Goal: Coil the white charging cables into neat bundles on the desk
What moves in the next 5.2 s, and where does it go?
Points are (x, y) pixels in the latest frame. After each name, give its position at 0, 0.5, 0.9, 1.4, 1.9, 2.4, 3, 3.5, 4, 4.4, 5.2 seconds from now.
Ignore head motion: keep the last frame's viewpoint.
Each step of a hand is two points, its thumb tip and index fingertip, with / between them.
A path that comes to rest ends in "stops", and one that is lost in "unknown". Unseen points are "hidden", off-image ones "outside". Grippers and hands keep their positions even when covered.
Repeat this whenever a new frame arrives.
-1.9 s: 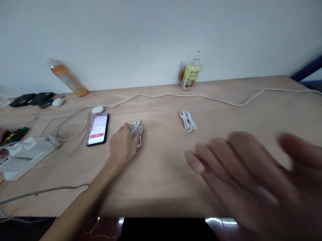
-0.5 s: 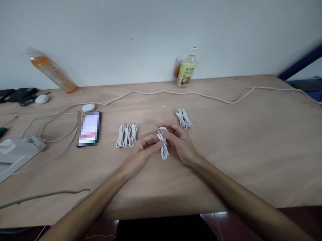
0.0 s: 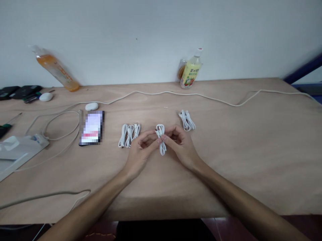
left hand: (165, 139)/(160, 133) (163, 138)/(160, 131) (163, 138)/(159, 132) (162, 139)/(159, 132) (161, 141)/(161, 134) (160, 136)/(155, 130) stops
right hand: (159, 135)/(164, 137) (160, 135)/(166, 143) (162, 136)/(166, 144) (163, 136)/(165, 142) (163, 134)/(165, 143) (164, 136)/(163, 137) (163, 138)/(160, 141) (165, 138)/(162, 142) (162, 135)/(164, 143) (162, 140)/(162, 142) (163, 138)/(164, 145)

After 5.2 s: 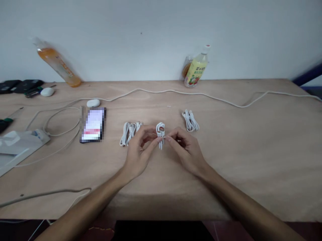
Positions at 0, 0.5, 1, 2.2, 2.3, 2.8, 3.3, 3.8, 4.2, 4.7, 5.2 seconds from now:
right hand: (166, 137)/(167, 144) (166, 137)/(167, 142) (164, 135)/(165, 140) (164, 134)/(165, 140) (165, 136)/(165, 138) (167, 138)/(162, 140) (168, 136)/(167, 142) (166, 138)/(173, 146) (166, 136)/(166, 139) (163, 138)/(165, 141) (163, 136)/(164, 141)

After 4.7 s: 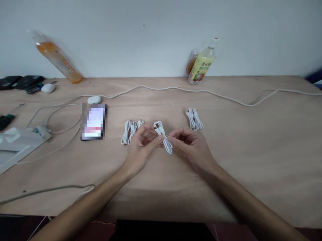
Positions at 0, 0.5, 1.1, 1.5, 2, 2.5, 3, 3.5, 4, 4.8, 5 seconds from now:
left hand: (167, 136)/(157, 133) (168, 137)/(157, 134) (167, 138)/(156, 134) (169, 137)/(157, 135) (170, 139)/(168, 134) (171, 138)/(168, 136) (170, 138)/(167, 136) (168, 137)/(164, 136) (168, 138)/(165, 136) (169, 138)/(167, 139) (169, 138)/(167, 139)
right hand: (166, 138)/(168, 141) (166, 137)/(167, 141) (167, 136)/(168, 142) (168, 139)/(169, 143) (171, 141)/(167, 144) (169, 141)/(167, 146) (170, 139)/(167, 144) (169, 138)/(167, 143) (170, 138)/(169, 144) (172, 142)/(164, 142) (173, 141)/(161, 142)

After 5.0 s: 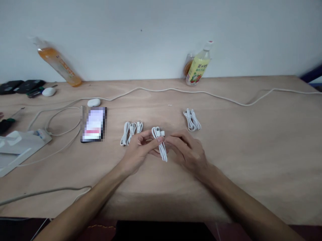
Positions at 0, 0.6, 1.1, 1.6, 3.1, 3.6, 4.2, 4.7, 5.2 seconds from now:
right hand: (171, 142)/(159, 142) (170, 141)/(162, 143) (170, 140)/(164, 139) (166, 143)/(165, 142) (168, 142)/(161, 146) (168, 143)/(162, 146) (169, 144)/(162, 148) (164, 141)/(163, 141) (164, 142)/(165, 147)

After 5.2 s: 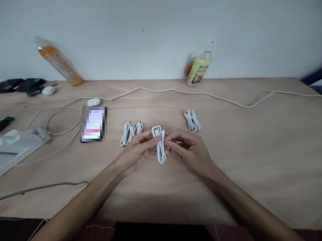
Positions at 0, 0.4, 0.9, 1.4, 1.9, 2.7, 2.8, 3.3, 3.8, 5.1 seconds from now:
coiled white charging cable: (159, 143) (160, 141) (161, 142) (160, 142) (155, 149) (143, 140) (142, 138) (141, 139) (145, 140) (147, 138)
thin white twist tie: (166, 142) (165, 140) (166, 140) (166, 140) (161, 146) (164, 136) (165, 134) (163, 139) (164, 143) (165, 143)
left hand: (165, 137)/(169, 137) (164, 137)/(167, 133) (165, 137)/(169, 134) (163, 136)/(167, 134) (161, 132)/(171, 142) (164, 136)/(166, 133) (167, 138)/(165, 133) (163, 134)/(159, 140) (167, 138)/(162, 143) (167, 140)/(162, 143)
right hand: (164, 143)/(165, 148) (166, 141)/(166, 146) (166, 140)/(167, 147) (166, 141)/(165, 146) (162, 147)/(158, 151) (170, 135)/(168, 139) (169, 135)/(167, 139) (165, 139)/(164, 140) (167, 140)/(167, 143) (168, 138)/(167, 143)

